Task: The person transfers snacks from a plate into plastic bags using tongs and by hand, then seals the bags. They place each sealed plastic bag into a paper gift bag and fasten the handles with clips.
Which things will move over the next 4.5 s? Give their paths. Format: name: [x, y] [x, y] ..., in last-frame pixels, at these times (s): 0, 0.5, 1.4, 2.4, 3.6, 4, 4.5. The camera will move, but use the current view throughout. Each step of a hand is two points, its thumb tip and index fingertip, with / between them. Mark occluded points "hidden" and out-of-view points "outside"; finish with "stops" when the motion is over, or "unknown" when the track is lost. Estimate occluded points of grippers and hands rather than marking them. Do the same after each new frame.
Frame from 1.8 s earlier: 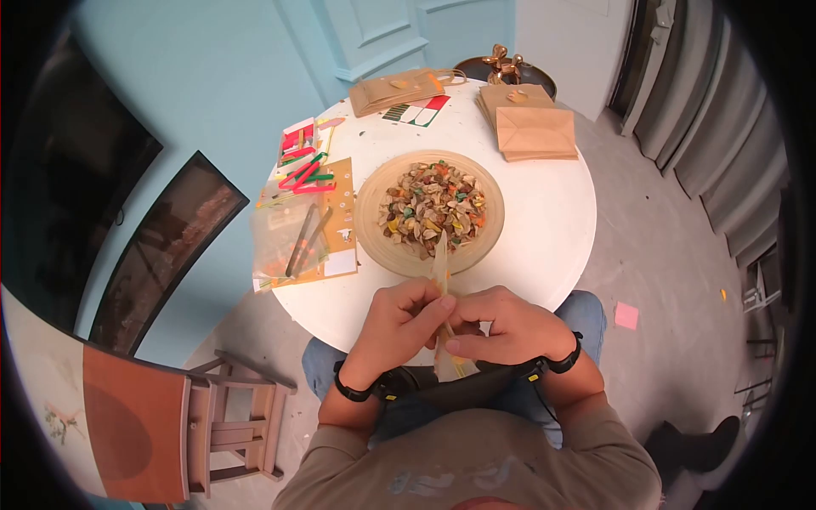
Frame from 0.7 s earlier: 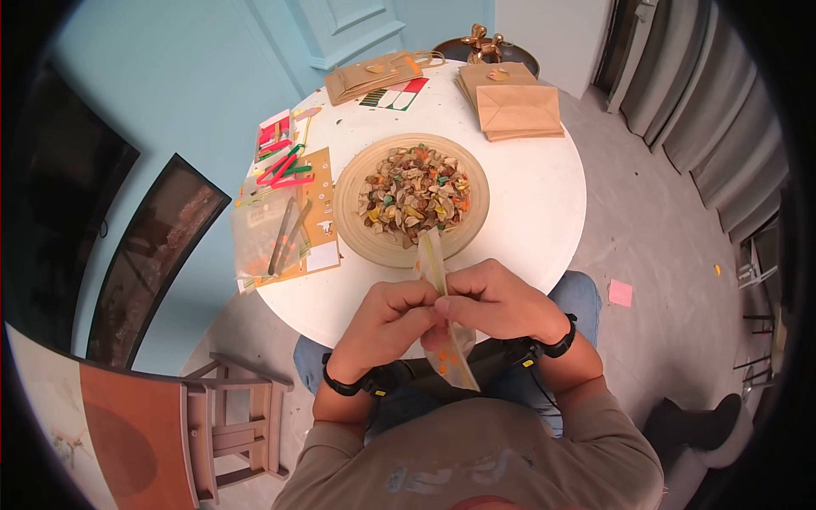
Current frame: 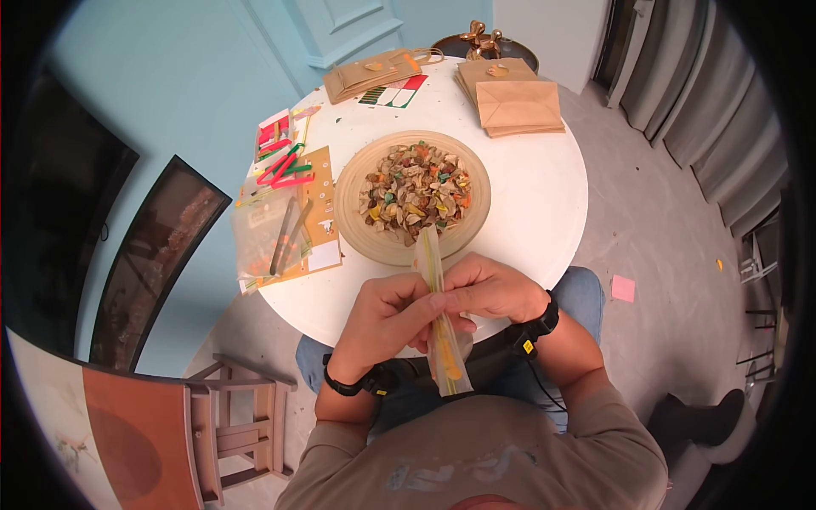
clear zip bag with orange print: [441, 319] [439, 327] [437, 301] [275, 312] [331, 319] [325, 326] [347, 314]
left hand: [440, 297]/[435, 317] [435, 303]/[436, 321] [426, 352]/[414, 348] [267, 305]/[263, 326] [330, 369]/[327, 380] [309, 366]/[290, 367] [361, 382]/[335, 383]
right hand: [439, 302]/[436, 323] [443, 319]/[446, 335] [508, 270]/[507, 287] [389, 208]/[380, 186] [444, 357]/[398, 293] [421, 424]/[386, 313] [453, 327]/[381, 293]

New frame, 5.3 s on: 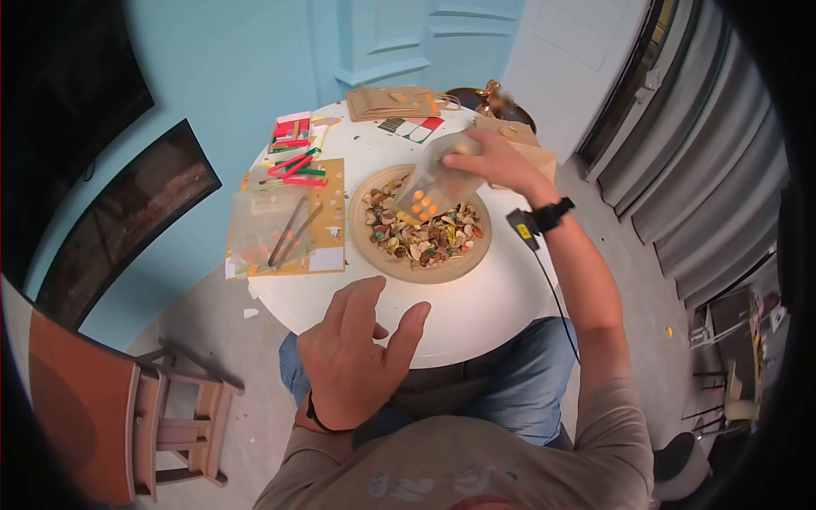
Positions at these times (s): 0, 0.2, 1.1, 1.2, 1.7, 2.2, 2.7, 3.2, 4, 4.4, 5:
clear zip bag with orange print: [436, 181] [425, 186] [431, 146] [435, 133] [445, 150] [446, 151] [421, 189] [392, 189] [426, 242] [442, 227] [426, 220]
left hand: [422, 312]/[381, 286] [409, 304]/[369, 283] [389, 296]/[350, 280] [386, 296]/[346, 278] [369, 269]/[334, 257] [356, 222]/[323, 198] [314, 206]/[317, 208] [279, 207]/[285, 208] [315, 214]/[319, 216] [351, 216]/[351, 211] [337, 221]/[337, 214]
right hand: [450, 157]/[456, 146] [422, 167]/[437, 140] [446, 96]/[452, 97] [453, 84]/[458, 87] [468, 88]/[473, 91] [503, 101]/[497, 113] [488, 134]/[484, 137] [491, 178]/[485, 175] [484, 196]/[469, 199] [520, 169]/[507, 172] [511, 233]/[503, 223]

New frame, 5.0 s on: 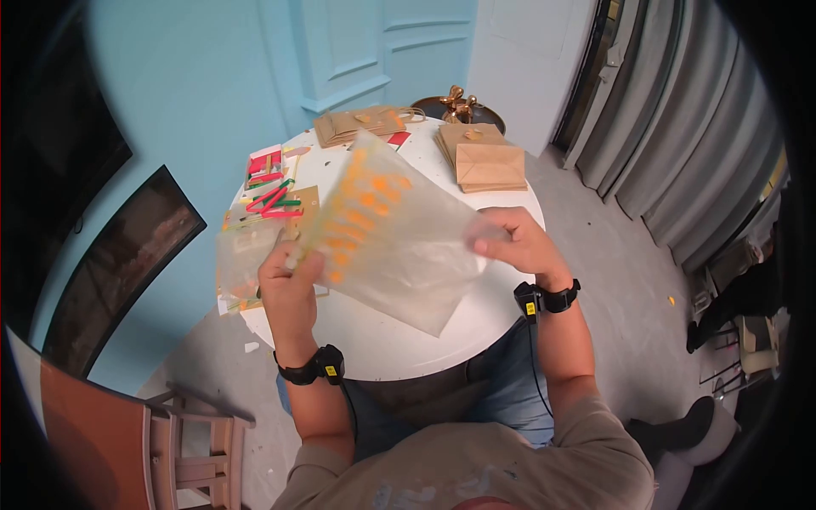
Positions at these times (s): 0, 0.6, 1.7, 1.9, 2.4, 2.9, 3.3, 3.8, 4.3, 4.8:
clear zip bag with orange print: [389, 236] [433, 233] [251, 249] [247, 247] [247, 249] [253, 248] [250, 252] stops
metal tongs: [272, 264] [272, 264] [272, 264] [272, 264] [276, 266] [287, 254] [286, 251] [284, 255] [278, 271] [286, 255]
left hand: [306, 249]/[306, 243] [378, 288]/[374, 285] [219, 253]/[216, 258] [214, 263]/[209, 252] [217, 270]/[212, 244] [227, 265]/[226, 244] [249, 278]/[254, 259] [251, 286]/[260, 267] [241, 276]/[237, 274] [361, 258]/[344, 260]
right hand: [474, 235]/[466, 227] [499, 185]/[484, 183] [368, 315]/[367, 314] [302, 329]/[293, 317] [272, 304]/[268, 300] [291, 298]/[286, 292] [292, 293]/[290, 291] [303, 295]/[306, 290] [299, 319]/[304, 307] [399, 257]/[377, 263]

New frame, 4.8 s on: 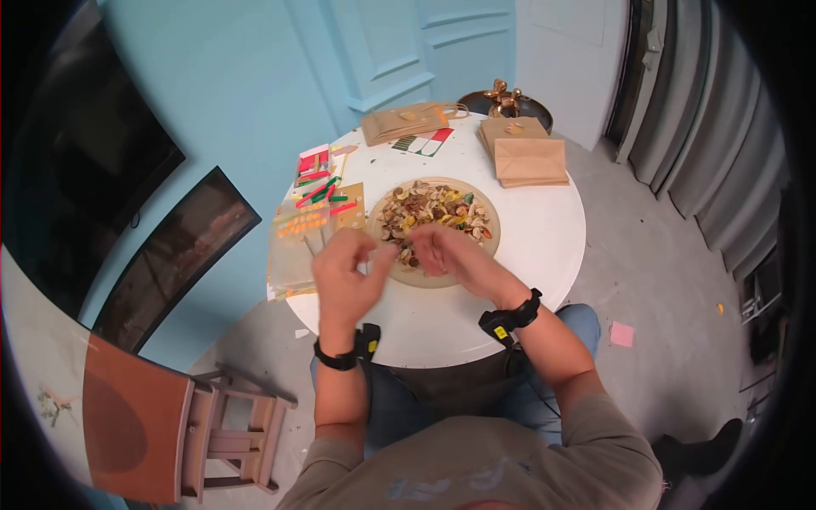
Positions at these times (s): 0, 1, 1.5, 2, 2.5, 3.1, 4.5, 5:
left hand: [384, 249]/[369, 250] [373, 242]/[355, 228] [355, 262]/[350, 271] [362, 268]/[355, 271] [342, 269]/[338, 270] [381, 265]/[375, 274] [341, 280]/[323, 289] [325, 271]/[315, 280]
right hand: [421, 248]/[405, 254] [536, 213]/[479, 228] [509, 216]/[506, 232] [505, 224]/[507, 243] [508, 219]/[508, 244] [497, 240]/[497, 237] [509, 220]/[508, 222] [508, 220]/[506, 221]

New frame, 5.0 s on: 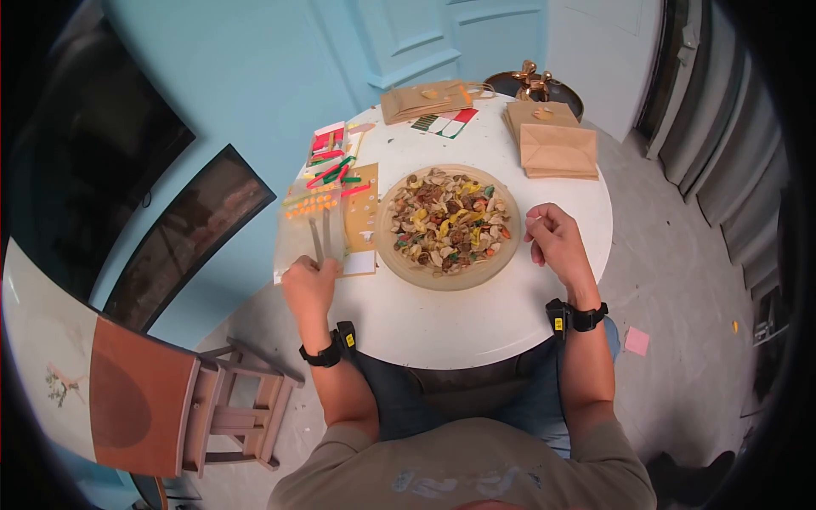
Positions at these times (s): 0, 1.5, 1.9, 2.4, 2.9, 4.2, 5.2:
clear zip bag with orange print: [310, 227] [323, 209] [314, 214] [309, 212] [484, 258] [498, 350] [538, 304]
metal tongs: [320, 240] [560, 236] [563, 236] [546, 234] [541, 241] [503, 279] [623, 234]
left hand: [327, 262]/[317, 271] [337, 232]/[315, 226] [317, 238]/[307, 239] [288, 211]/[284, 214] [493, 340]/[491, 328] [462, 316]/[461, 309] [460, 320]/[459, 271]
right hand: [529, 221]/[527, 221] [520, 233]/[509, 228] [521, 232]/[513, 233] [522, 232]/[504, 229] [505, 248]/[511, 243] [496, 316]/[474, 299] [593, 248]/[601, 250]

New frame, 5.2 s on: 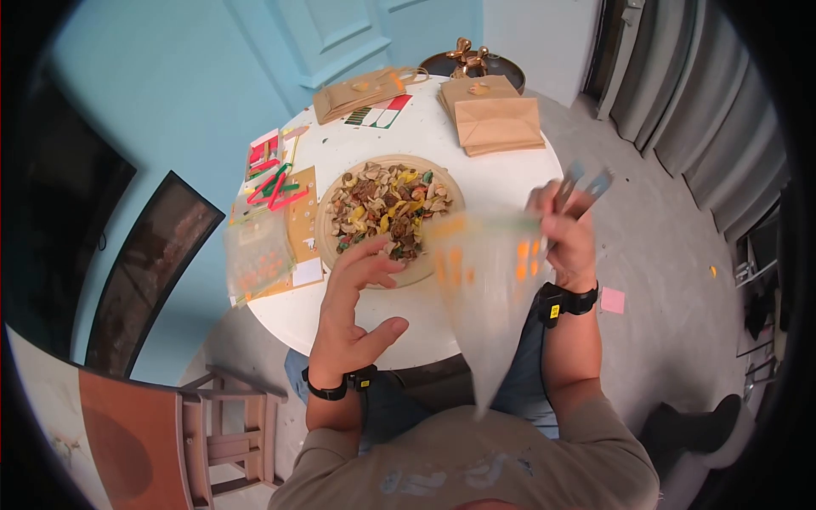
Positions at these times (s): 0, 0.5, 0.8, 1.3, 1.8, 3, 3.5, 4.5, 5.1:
clear zip bag with orange print: [485, 293] [504, 171] [489, 184] [478, 187] [547, 188] [479, 219] [497, 201] [514, 203] [475, 221]
metal tongs: [571, 204] [501, 237] [451, 238] [422, 239] [302, 240] [441, 262] [438, 262] [390, 243] [343, 212]
left hand: [405, 320]/[393, 270] [437, 320]/[434, 265] [468, 302]/[463, 260] [436, 249]/[449, 233] [271, 232]/[302, 217] [436, 288]/[428, 259] [436, 284]/[426, 260] [402, 260]/[382, 244] [340, 228]/[328, 226]
right hand: [541, 222]/[550, 223] [504, 216]/[510, 203] [474, 237]/[478, 216] [446, 262]/[456, 241] [537, 211]/[557, 223] [490, 216]/[497, 216] [509, 213]/[515, 212] [533, 204]/[543, 212] [483, 213]/[494, 219]

